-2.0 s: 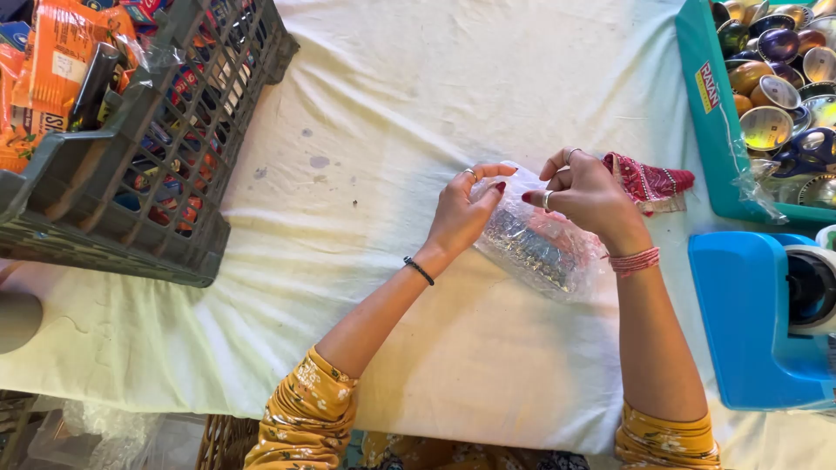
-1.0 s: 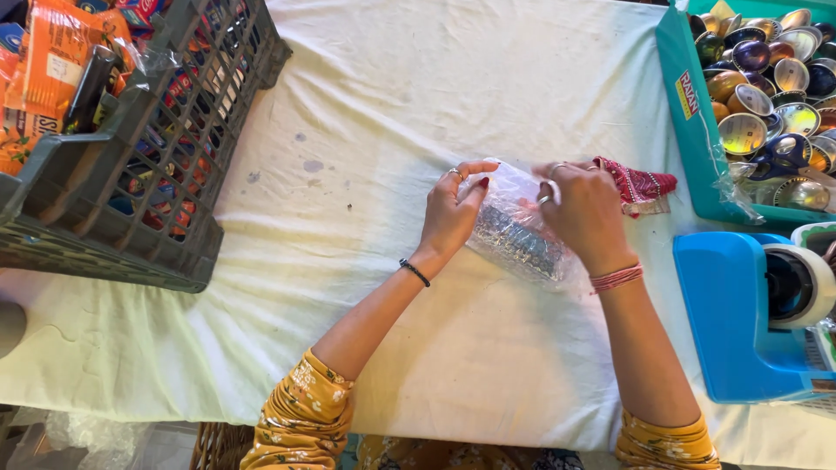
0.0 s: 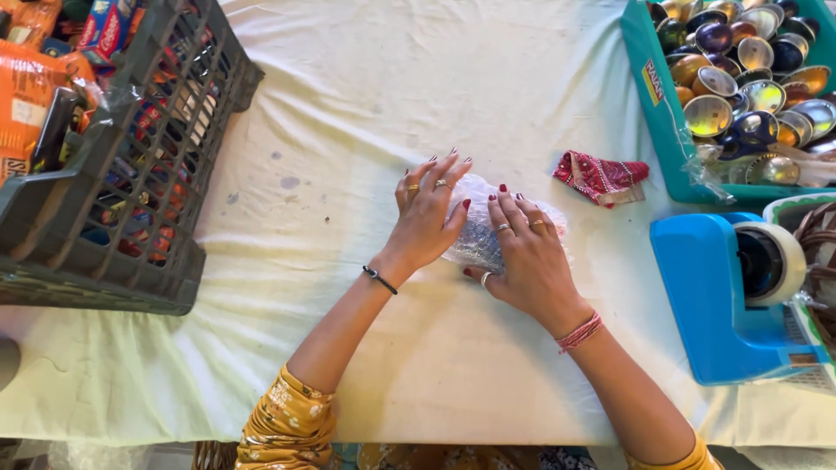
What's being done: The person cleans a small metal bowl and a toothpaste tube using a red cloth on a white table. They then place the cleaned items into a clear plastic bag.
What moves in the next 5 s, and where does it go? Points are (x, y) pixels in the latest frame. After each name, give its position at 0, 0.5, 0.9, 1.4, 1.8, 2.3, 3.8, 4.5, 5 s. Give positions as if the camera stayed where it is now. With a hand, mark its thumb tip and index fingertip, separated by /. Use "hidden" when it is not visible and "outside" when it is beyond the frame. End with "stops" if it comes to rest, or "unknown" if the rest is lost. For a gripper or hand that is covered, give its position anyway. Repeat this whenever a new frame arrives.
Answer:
clear plastic box in plastic wrap: (494, 227) (493, 235) (480, 201) (509, 218) (478, 184) (476, 183) (464, 116) (411, 47) (420, 129)
left hand: (462, 208)/(466, 165) (464, 208)/(482, 197) (437, 175)/(435, 138) (470, 194)/(478, 201) (443, 176)/(445, 183) (446, 180)/(425, 175) (452, 223)/(406, 161) (444, 243)/(419, 191) (422, 223)/(392, 158)
right hand: (472, 271)/(496, 198) (467, 276)/(494, 193) (493, 252)/(508, 189) (566, 193)/(518, 189) (560, 194)/(561, 167) (484, 240)/(533, 168) (506, 159)/(491, 111) (432, 92)/(435, 40) (476, 158)/(473, 141)

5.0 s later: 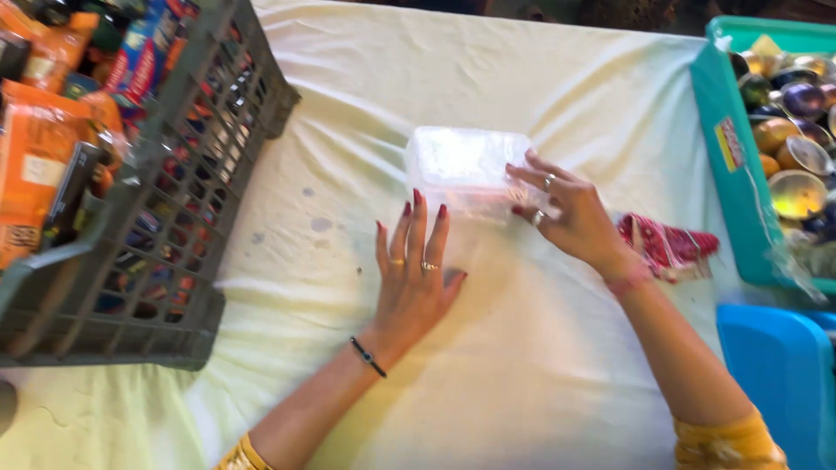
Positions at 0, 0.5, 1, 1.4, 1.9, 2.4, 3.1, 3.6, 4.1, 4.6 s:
clear plastic box in plastic wrap: (470, 171) (559, 339) (549, 322) (531, 309) (525, 320) (534, 337) (549, 341) (560, 350) (559, 347) (556, 338)
left hand: (465, 275)/(441, 210) (544, 347)/(545, 295) (533, 275)/(549, 270) (513, 280)/(528, 270) (520, 282)/(515, 278) (526, 320)/(571, 291) (522, 327)/(566, 294) (533, 344)/(577, 311) (532, 340)/(575, 302) (536, 334)/(581, 295)
right hand: (529, 207)/(529, 192) (612, 359)/(588, 285) (587, 321)/(578, 272) (583, 289)/(560, 268) (588, 312)/(566, 297) (583, 316)/(586, 276) outside outside outside (735, 447)/(735, 436)

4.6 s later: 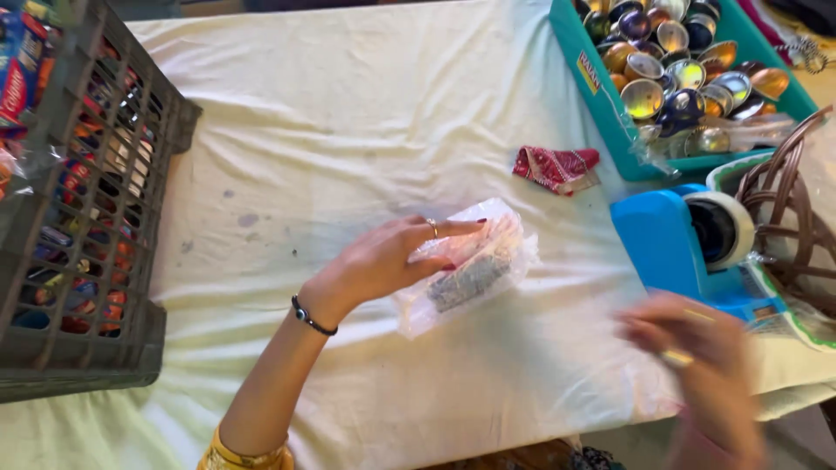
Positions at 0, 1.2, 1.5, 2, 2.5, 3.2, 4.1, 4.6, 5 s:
clear plastic box in plastic wrap: (465, 268) (460, 219) (464, 194) (414, 160) (370, 135) (312, 47) (259, 15) (251, 22) (251, 22)
left hand: (449, 269)/(477, 224) (441, 254)/(451, 150) (465, 243)/(516, 257) (386, 175)/(363, 143) (319, 158)/(276, 146) (367, 173)/(328, 153) (374, 174)/(338, 152) (375, 172)/(340, 147) (388, 194)/(344, 149)
right hand: (633, 328)/(632, 319) (507, 263)/(538, 267) (555, 174)/(498, 178) (460, 173)/(465, 141) (421, 135)/(412, 121) (353, 53)/(385, 54) (303, 66)/(273, 21) (308, 75)/(335, 18) (377, 104)/(390, 78)

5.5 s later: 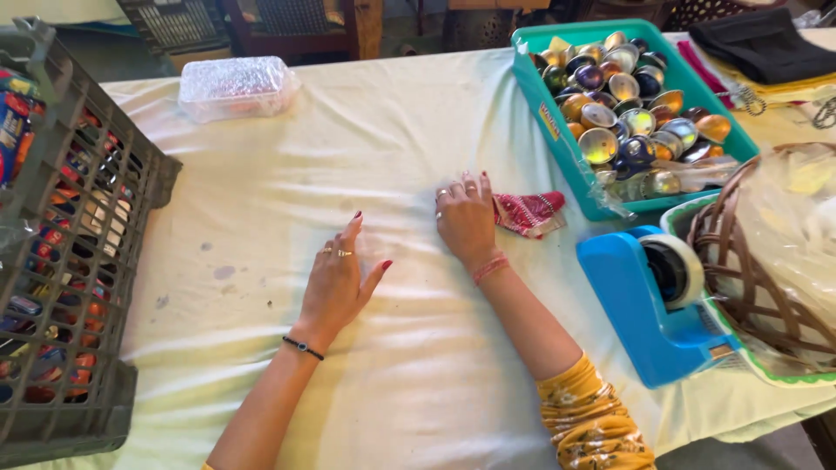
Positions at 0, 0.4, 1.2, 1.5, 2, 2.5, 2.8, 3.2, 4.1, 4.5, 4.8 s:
red patterned cloth: (528, 213) (550, 227) (561, 210) (565, 204) (549, 199) (425, 258) (380, 236) (376, 251) (373, 256) (380, 252) (376, 250)
small metal bowl: (598, 146) (598, 146) hidden hidden (539, 146) (375, 253) (375, 261) (362, 254) (373, 270) stops
right hand: (438, 200)/(442, 190) (517, 184)/(521, 171) (543, 132)/(545, 123) (581, 165)/(601, 144) (554, 141)/(559, 133) (410, 209)/(409, 196) (390, 230)/(398, 211) (386, 269)/(369, 251) (392, 283)/(376, 273) (395, 276)/(378, 259) (397, 268)/(382, 246)

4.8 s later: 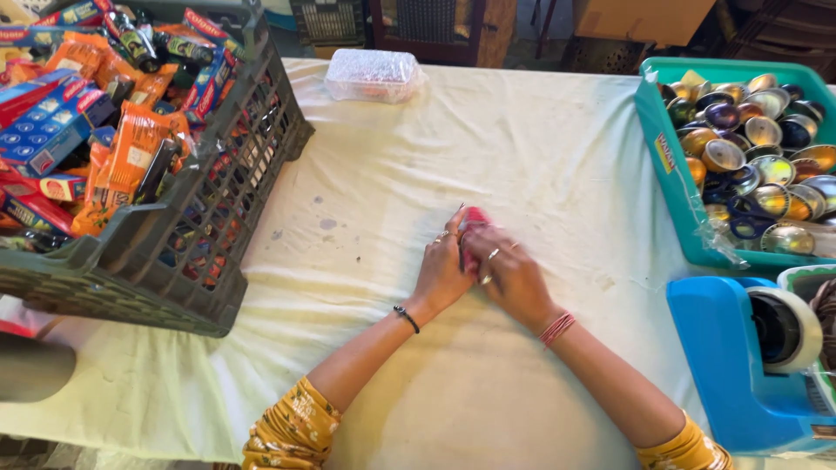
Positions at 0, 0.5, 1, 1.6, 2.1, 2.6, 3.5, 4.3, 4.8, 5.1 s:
right hand: (486, 256)/(476, 232) (480, 274)/(460, 251) (491, 259)/(480, 237) (480, 275)/(465, 250) (486, 252)/(480, 234) (477, 269)/(466, 252) (490, 252)/(484, 241) (475, 271)/(462, 256) (482, 256)/(475, 244) (478, 263)/(466, 251)

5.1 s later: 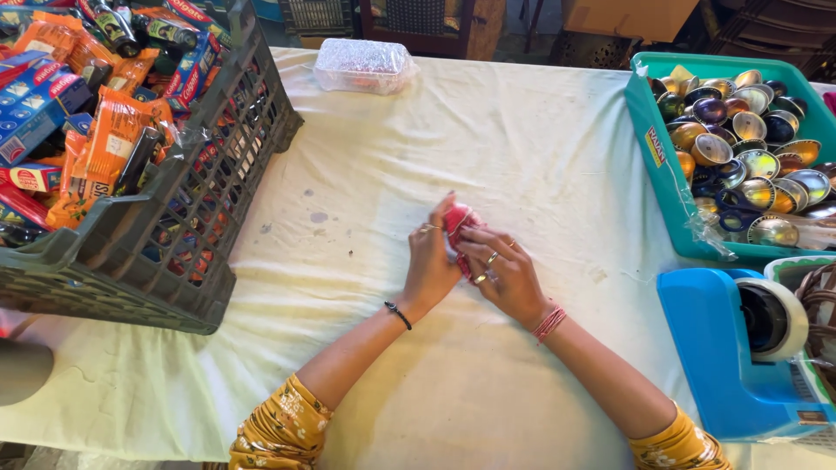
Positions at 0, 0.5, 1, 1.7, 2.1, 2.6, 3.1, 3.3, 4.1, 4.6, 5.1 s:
red patterned cloth: (460, 226) (468, 221) (461, 221) (467, 219) (469, 219) (466, 220) (457, 226) (478, 226) (470, 218) (453, 218) (453, 220)
small metal bowl: (460, 241) (460, 240) (451, 234) (463, 239) (462, 246) (459, 242) (466, 244) (469, 246) (468, 240) (441, 237) (445, 241)
left hand: (470, 248)/(449, 192) (475, 255)/(450, 196) (468, 246)/(435, 193) (479, 255)/(447, 193) (482, 257)/(456, 194) (474, 257)/(449, 197) (472, 253)/(450, 193) (477, 258)/(463, 202) (479, 254)/(443, 190) (461, 241)/(426, 191) (462, 248)/(429, 189)
right hand: (470, 257)/(459, 246) (477, 247)/(467, 227) (481, 250)/(468, 226) (480, 252)/(467, 233) (478, 253)/(468, 236) (485, 247)/(478, 224) (469, 256)/(460, 237) (487, 239)/(482, 219) (490, 239)/(484, 220) (461, 265)/(463, 221) (454, 280)/(455, 232)

